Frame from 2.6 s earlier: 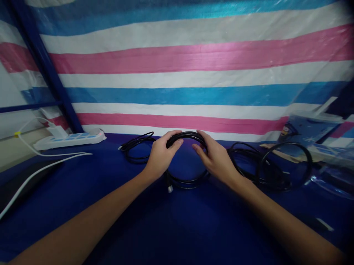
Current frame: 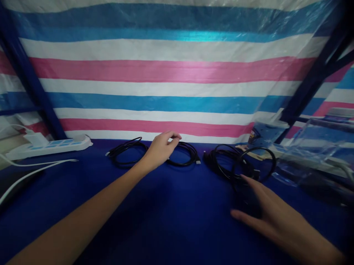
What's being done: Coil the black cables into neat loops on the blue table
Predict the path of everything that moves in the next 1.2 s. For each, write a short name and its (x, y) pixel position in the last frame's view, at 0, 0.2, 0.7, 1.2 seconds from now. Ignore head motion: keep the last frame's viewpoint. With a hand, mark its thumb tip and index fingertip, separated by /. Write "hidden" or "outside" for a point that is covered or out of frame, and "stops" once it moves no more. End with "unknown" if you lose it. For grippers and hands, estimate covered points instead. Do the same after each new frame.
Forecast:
thick black HDMI cable: (252, 164) (245, 161) (300, 254) (239, 226)
long black cable: (228, 162) (225, 160) (269, 236) (201, 238)
left hand: (178, 137)/(182, 138) (184, 161)/(189, 162) unknown
right hand: (237, 201)/(242, 172) (214, 173)/(219, 167) (256, 179)/(248, 193) (231, 207)/(228, 239)

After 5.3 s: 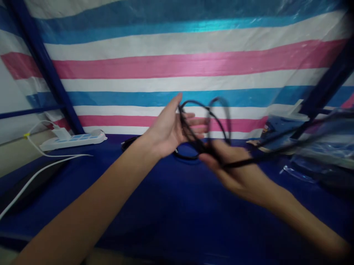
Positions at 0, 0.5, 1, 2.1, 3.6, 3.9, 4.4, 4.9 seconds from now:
thick black HDMI cable: (213, 136) (198, 142) (186, 150) (191, 137) (192, 154) (193, 158) stops
left hand: (186, 99)/(206, 121) (182, 114)/(179, 129) (187, 140)/(189, 143) (171, 124)/(170, 137) (183, 147)/(173, 157) (188, 161)/(173, 170) (185, 152)/(170, 162) (188, 147)/(176, 158)
right hand: (204, 154)/(207, 156) (190, 140)/(184, 147) unknown

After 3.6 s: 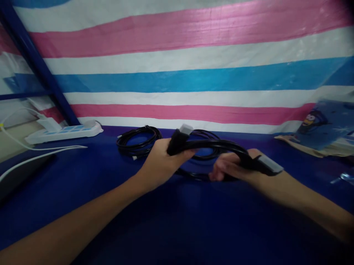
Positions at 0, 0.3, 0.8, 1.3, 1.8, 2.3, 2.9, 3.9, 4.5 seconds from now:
thick black HDMI cable: (213, 158) (214, 163) (212, 160) (215, 162) (203, 137) (198, 145) (204, 144) (198, 141) (200, 142)
left hand: (200, 147)/(182, 162) (206, 168)/(182, 182) (201, 154)/(177, 168) (208, 146)/(186, 164) (191, 127)/(187, 129) (190, 136)/(184, 133) (200, 169)/(202, 151) (214, 156)/(205, 155) (215, 148)/(213, 142)
right hand: (216, 161)/(223, 178) (218, 155)/(219, 172) (219, 150)/(224, 168) (214, 149)/(219, 167) (215, 129)/(216, 131) (208, 140)/(211, 136) (207, 127)/(206, 120) (226, 137)/(228, 143) (227, 138)/(227, 146)

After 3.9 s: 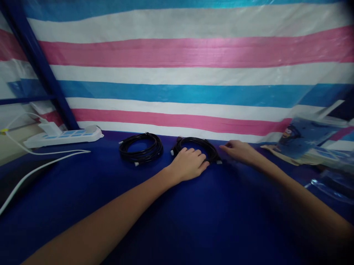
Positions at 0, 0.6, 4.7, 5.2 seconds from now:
long black cable: (141, 147) (141, 147) hidden (191, 200)
left hand: (210, 164)/(202, 163) (211, 157)/(209, 152) (169, 196)/(167, 194) (168, 167)/(169, 178)

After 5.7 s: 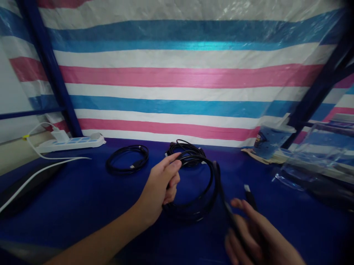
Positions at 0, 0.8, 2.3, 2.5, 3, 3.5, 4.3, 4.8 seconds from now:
long black cable: (192, 188) (185, 150) (186, 161) (186, 159) (185, 159) (191, 169) (188, 165) (188, 165)
left hand: (180, 158)/(182, 157) (171, 132)/(169, 151) (179, 150)/(170, 154) (179, 153)/(166, 152) (180, 155)/(166, 162) (178, 146)/(168, 167) (183, 161)/(169, 170) (189, 165)/(172, 170)

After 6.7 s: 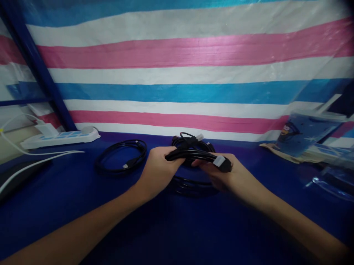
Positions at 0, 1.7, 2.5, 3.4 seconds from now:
long black cable: (196, 171) (190, 143) (192, 148) (190, 148)
right hand: (200, 166)/(198, 169) (206, 134)/(202, 133) (206, 138)/(202, 134) (201, 139)/(201, 133)

